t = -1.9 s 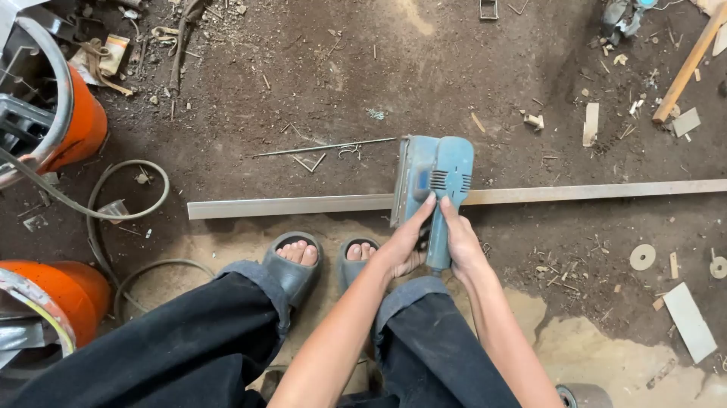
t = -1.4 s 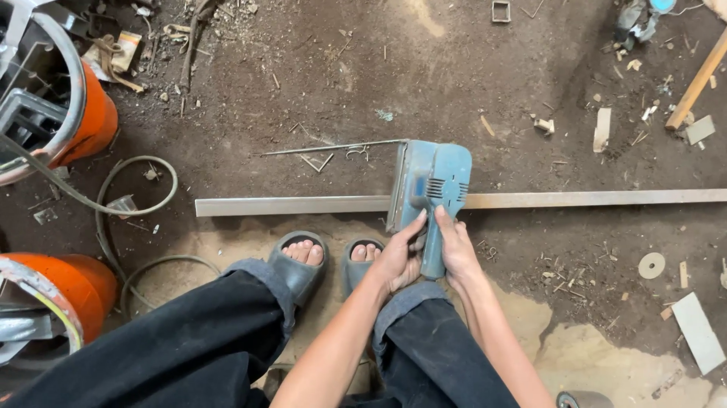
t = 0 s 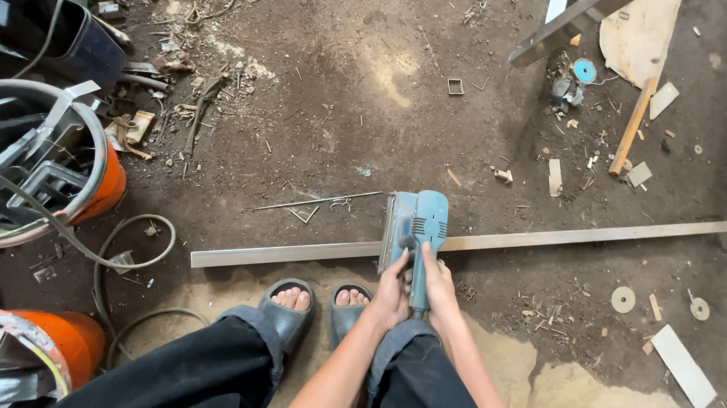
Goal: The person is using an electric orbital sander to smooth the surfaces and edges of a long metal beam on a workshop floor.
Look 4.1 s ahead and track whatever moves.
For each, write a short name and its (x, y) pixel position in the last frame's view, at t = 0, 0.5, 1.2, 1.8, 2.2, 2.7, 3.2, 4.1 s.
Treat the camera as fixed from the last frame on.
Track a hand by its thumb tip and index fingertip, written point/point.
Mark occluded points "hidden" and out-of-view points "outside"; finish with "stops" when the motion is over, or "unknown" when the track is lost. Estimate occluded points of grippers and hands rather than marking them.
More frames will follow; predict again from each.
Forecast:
blue electric orbital sander: (417, 236) (410, 234) (418, 235) (418, 239) (421, 234) (420, 233) (416, 240) (438, 246)
left hand: (419, 237)/(420, 264) (417, 237)/(420, 258) (416, 247)/(421, 261) (418, 254)/(422, 265) (411, 249)/(416, 261) (426, 241)/(427, 259) (418, 253)/(415, 269) (372, 247)/(371, 248)
right hand: (421, 243)/(412, 264) (416, 241)/(399, 252) (424, 244)/(407, 259) (420, 252)/(411, 276) (425, 244)/(404, 255) (430, 254)/(415, 261) (422, 261)/(413, 275) (423, 275)/(424, 280)

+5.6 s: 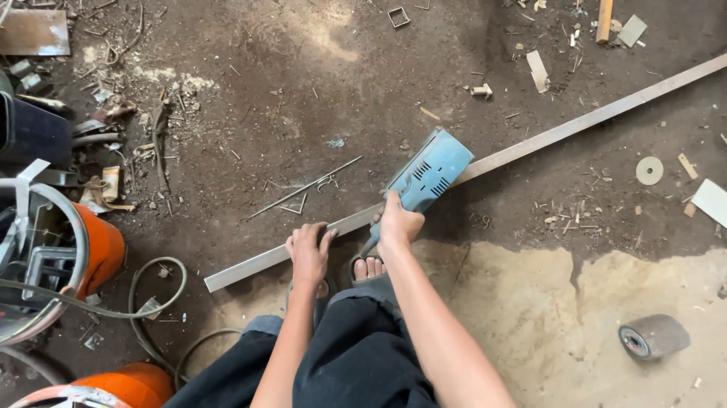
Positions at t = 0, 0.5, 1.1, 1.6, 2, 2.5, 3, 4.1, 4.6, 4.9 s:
blue electric orbital sander: (428, 177) (421, 174) (423, 178) (425, 172) (424, 176) (369, 189) (373, 195) (357, 207) (363, 197) (362, 197)
long metal beam: (483, 165) (481, 166) (484, 166) (489, 163) (493, 164) (486, 169) (483, 175) (477, 182) (455, 185) (453, 181)
left hand: (333, 231)/(328, 225) (332, 230)/(327, 225) (323, 228)/(329, 223) (327, 231)/(327, 219) (346, 241)/(333, 223) (335, 246)/(319, 225) (327, 250)/(315, 241) (228, 269)/(203, 255) (300, 267)/(282, 236) (303, 260)/(287, 241)
right hand: (389, 196)/(384, 208) (387, 193)/(381, 206) (386, 195)/(382, 207) (393, 191)/(387, 200) (393, 200)/(391, 208) (368, 216)/(376, 226) (373, 222)/(381, 232) (368, 232)/(383, 235) (362, 226)/(370, 236) (369, 223)/(380, 233)

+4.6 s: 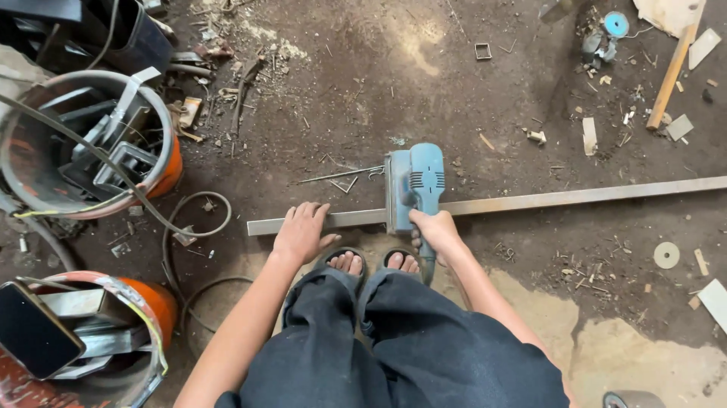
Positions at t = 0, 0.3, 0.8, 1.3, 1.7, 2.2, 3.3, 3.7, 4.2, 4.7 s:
blue electric orbital sander: (417, 190) (416, 191) (461, 189) (491, 186) (439, 189) (486, 186) (503, 175) (480, 177) (483, 176) (487, 179)
long metal beam: (504, 204) (501, 201) (508, 201) (527, 196) (510, 199) (525, 195) (543, 171) (520, 177) (529, 175) (542, 169)
left hand: (335, 238)/(327, 206) (338, 234)/(327, 213) (327, 233)/(323, 217) (327, 231)/(324, 217) (326, 231)/(324, 217) (328, 231)/(325, 215) (361, 197)/(351, 202) stops
right hand: (409, 216)/(412, 228) (415, 215)/(422, 228) (459, 217)/(460, 227) (481, 214)/(480, 223) (439, 217)/(443, 230) (481, 210)/(482, 221) (494, 203)/(493, 212) (472, 208)/(471, 215) (459, 196)/(462, 207) (463, 197)/(461, 206)

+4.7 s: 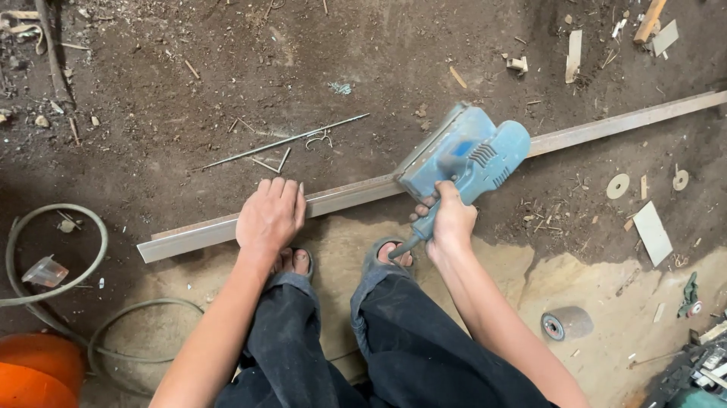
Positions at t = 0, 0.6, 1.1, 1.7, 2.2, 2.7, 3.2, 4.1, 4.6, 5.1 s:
blue electric orbital sander: (466, 161) (475, 165) (465, 163) (465, 156) (473, 155) (468, 157) (460, 152) (476, 147) (463, 143) (453, 140)
long metal beam: (534, 145) (548, 144) (537, 145) (536, 144) (545, 142) (540, 144) (523, 149) (545, 142) (524, 146) (509, 151)
right hand: (435, 184)/(433, 197) (437, 186)/(430, 196) (427, 188)/(422, 200) (430, 184)/(425, 195) (431, 183)/(427, 194) (433, 186)/(430, 197) (429, 183)/(427, 194) (437, 180)/(433, 191) (437, 189)/(437, 206) (433, 196)/(434, 213)

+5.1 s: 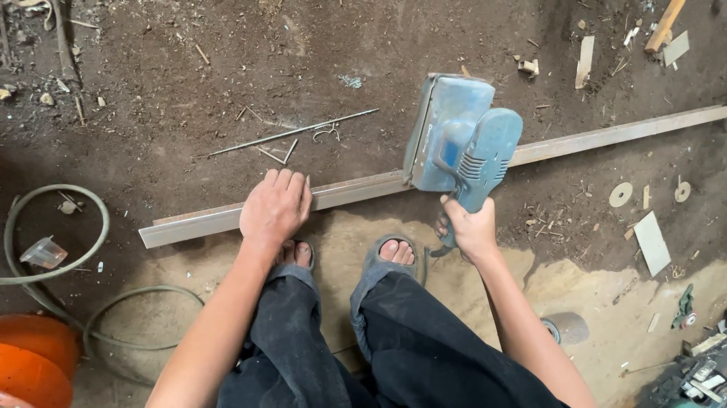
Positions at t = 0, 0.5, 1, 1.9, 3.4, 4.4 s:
blue electric orbital sander: (463, 141) (451, 142) (439, 144) (405, 148) (462, 140) (419, 141)
long metal beam: (520, 154) (511, 157) (497, 160) (468, 168) (516, 156) (477, 166)
right hand: (441, 196)/(440, 213) (432, 200)/(432, 216) (422, 204)/(422, 224) (392, 215)/(394, 235) (447, 197)/(449, 214) (408, 206)/(413, 227)

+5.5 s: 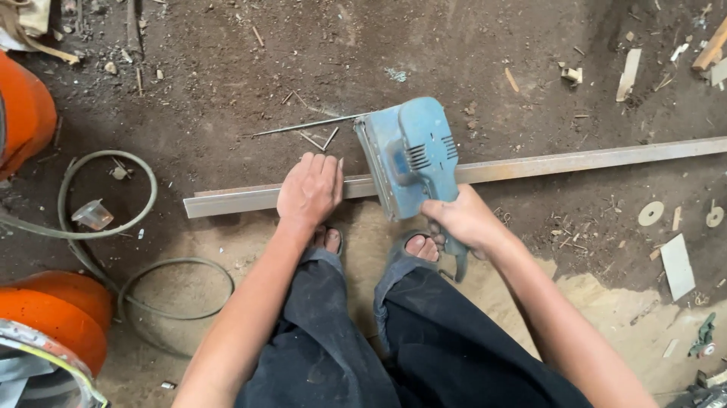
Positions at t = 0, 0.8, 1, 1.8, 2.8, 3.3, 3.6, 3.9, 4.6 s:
blue electric orbital sander: (411, 161) (425, 161) (442, 179) (525, 170) (416, 166) (492, 174) (509, 170) (520, 167) (515, 153)
long metal beam: (488, 171) (489, 173) (495, 171) (462, 174) (513, 171) (543, 170) (563, 171) (555, 170) (556, 167)
right hand: (424, 207)/(428, 221) (429, 203)/(438, 216) (447, 223)/(454, 236) (513, 214)/(518, 223) (429, 221)/(434, 220) (485, 227)/(492, 221) (500, 215)/(516, 195) (501, 198)/(505, 200) (501, 169)/(498, 182)

